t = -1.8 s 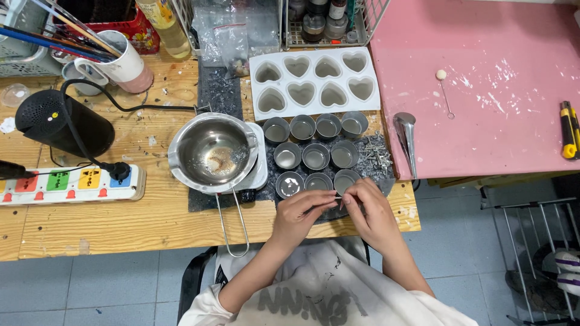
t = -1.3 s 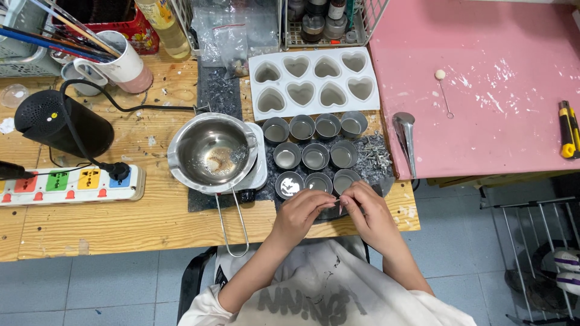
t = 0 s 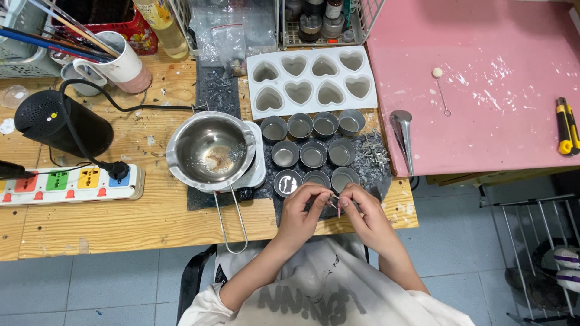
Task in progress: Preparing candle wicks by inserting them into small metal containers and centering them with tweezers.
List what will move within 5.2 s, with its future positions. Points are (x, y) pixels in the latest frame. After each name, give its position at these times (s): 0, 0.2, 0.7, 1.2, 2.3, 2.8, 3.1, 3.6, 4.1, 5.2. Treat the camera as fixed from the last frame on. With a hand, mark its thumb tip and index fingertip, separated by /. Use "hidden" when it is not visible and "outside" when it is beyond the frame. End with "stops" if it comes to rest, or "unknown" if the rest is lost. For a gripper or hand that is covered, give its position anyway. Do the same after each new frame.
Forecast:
short candle wick with metal tab: (334, 198) (335, 197) (341, 196) (342, 189) (346, 190) (347, 181) (348, 180) (345, 178) hidden hidden
left hand: (328, 195)/(329, 194) (327, 194)/(328, 191) (334, 203)/(336, 193) (333, 201)/(334, 190) (338, 204)/(332, 181) (330, 200)/(327, 180) (330, 200)/(327, 181) (334, 200)/(331, 180) stops
right hand: (342, 201)/(342, 203) (341, 202)/(341, 204) (349, 194)/(348, 196) (350, 192)/(353, 186) (351, 192)/(358, 191) (354, 183)/(357, 176) (354, 182)/(357, 175) (361, 186)/(354, 177) (351, 183)/(349, 181) (353, 184)/(350, 180)

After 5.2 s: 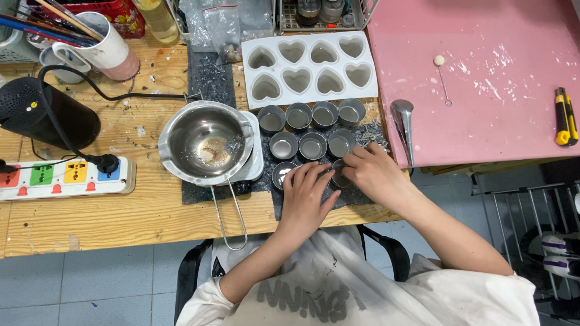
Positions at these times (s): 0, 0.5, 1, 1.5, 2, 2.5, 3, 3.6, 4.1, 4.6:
left hand: (337, 194)/(331, 172) (335, 194)/(340, 174) (338, 195)/(343, 173) (336, 194)/(343, 174) (335, 194)/(342, 174) (345, 196)/(346, 174) (373, 216)/(370, 187) (375, 211)/(377, 193) stops
right hand: (353, 179)/(350, 174) (375, 173)/(366, 163) (378, 171)/(373, 167) (385, 173)/(381, 163) (385, 168)/(392, 156) (379, 169)/(396, 156) (378, 164)/(394, 158) (371, 162)/(387, 153) (382, 152)/(386, 140) (392, 156)/(390, 143)

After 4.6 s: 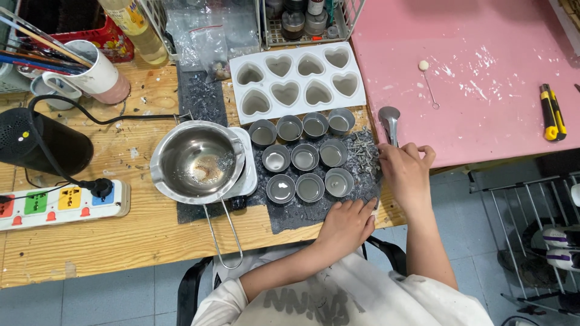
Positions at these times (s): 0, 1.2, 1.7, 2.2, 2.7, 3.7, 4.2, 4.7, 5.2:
short candle wick with metal tab: (379, 158) (335, 205) (334, 207) (333, 202) (333, 202) (309, 192) stops
left hand: (372, 219)/(373, 199) (329, 213)/(331, 199) (327, 213)/(330, 200) (326, 214)/(325, 199) (326, 214)/(326, 199) (319, 217)/(300, 180) (317, 217)/(303, 183) stops
right hand: (383, 160)/(380, 148) (345, 206)/(347, 203) (342, 206)/(344, 206) (339, 205)/(344, 198) (340, 210)/(342, 201) (315, 196)/(313, 189) stops

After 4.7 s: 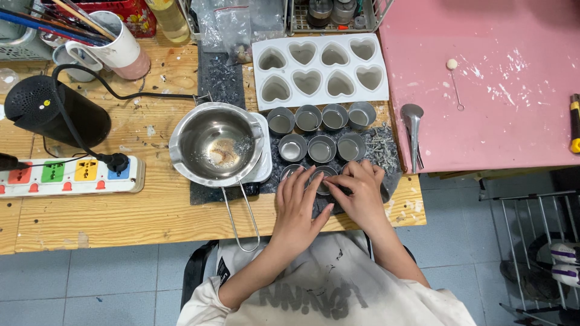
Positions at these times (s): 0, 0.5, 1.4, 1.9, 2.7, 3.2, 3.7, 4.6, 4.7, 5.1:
left hand: (331, 207)/(319, 173) (330, 207)/(319, 174) (330, 207)/(319, 173) (330, 204)/(318, 169) (330, 205)/(321, 178) (336, 207)/(328, 177) (384, 227)/(385, 193) (384, 227)/(384, 195) (384, 227)/(384, 195) (382, 218)/(382, 186)
right hand: (327, 186)/(328, 180) (327, 187)/(328, 180) (325, 185)/(327, 177) (325, 186)/(326, 178) (410, 168)/(407, 160) (387, 165)/(393, 153) (382, 169)/(394, 153) (389, 168)/(393, 151) (388, 166)/(393, 152) (404, 168)/(414, 160)

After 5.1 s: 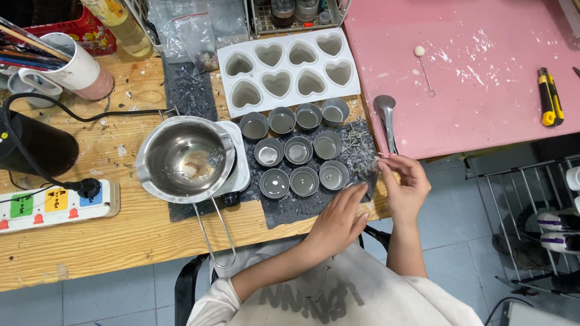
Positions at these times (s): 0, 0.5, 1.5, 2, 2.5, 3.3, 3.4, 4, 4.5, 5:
short candle wick with metal tab: (377, 160) (373, 173) (356, 177) (352, 193) (329, 192) (328, 189) (329, 189) (326, 183) (327, 186) (322, 195)
left hand: (366, 217)/(363, 185) (366, 193)/(360, 164) (354, 187)/(351, 179) (349, 204)/(346, 195) (328, 203)/(323, 192) (324, 197)/(322, 185) (323, 197)/(321, 185) (319, 191)/(318, 175) (320, 193)/(319, 180) (316, 205)/(316, 192)
right hand: (383, 164)/(391, 155) (385, 175)/(390, 166) (396, 162)/(400, 154) (359, 187)/(357, 190) (331, 190)/(336, 193) (336, 189)/(340, 190) (336, 189)/(339, 188) (333, 189)/(337, 184) (334, 191)/(337, 183) (330, 200)/(334, 195)

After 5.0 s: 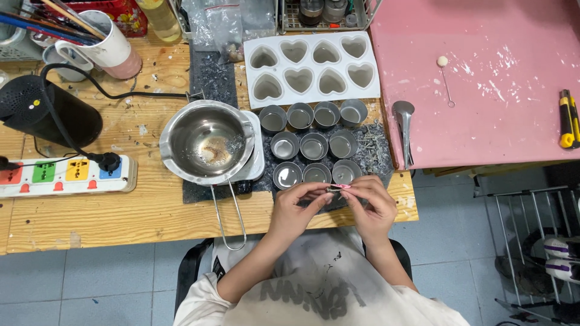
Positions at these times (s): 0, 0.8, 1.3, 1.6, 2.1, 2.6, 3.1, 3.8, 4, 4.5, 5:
short candle wick with metal tab: (334, 187) (328, 172) (348, 166) (349, 170) (351, 169) (348, 168) (343, 166) (336, 144) stops
left hand: (327, 198)/(328, 185) (295, 213)/(292, 193) (337, 188)/(331, 164) (345, 178)/(347, 163) (347, 175)/(351, 162) (346, 176)/(349, 164) (342, 178)/(344, 161) (332, 167)/(333, 143) stops
right hand: (341, 194)/(346, 189) (334, 180)/(339, 172) (353, 173)/(359, 167) (353, 175)/(358, 167) (356, 175)/(361, 164) (353, 172)/(357, 163) (351, 172)/(353, 161) (343, 150)/(341, 141) stops

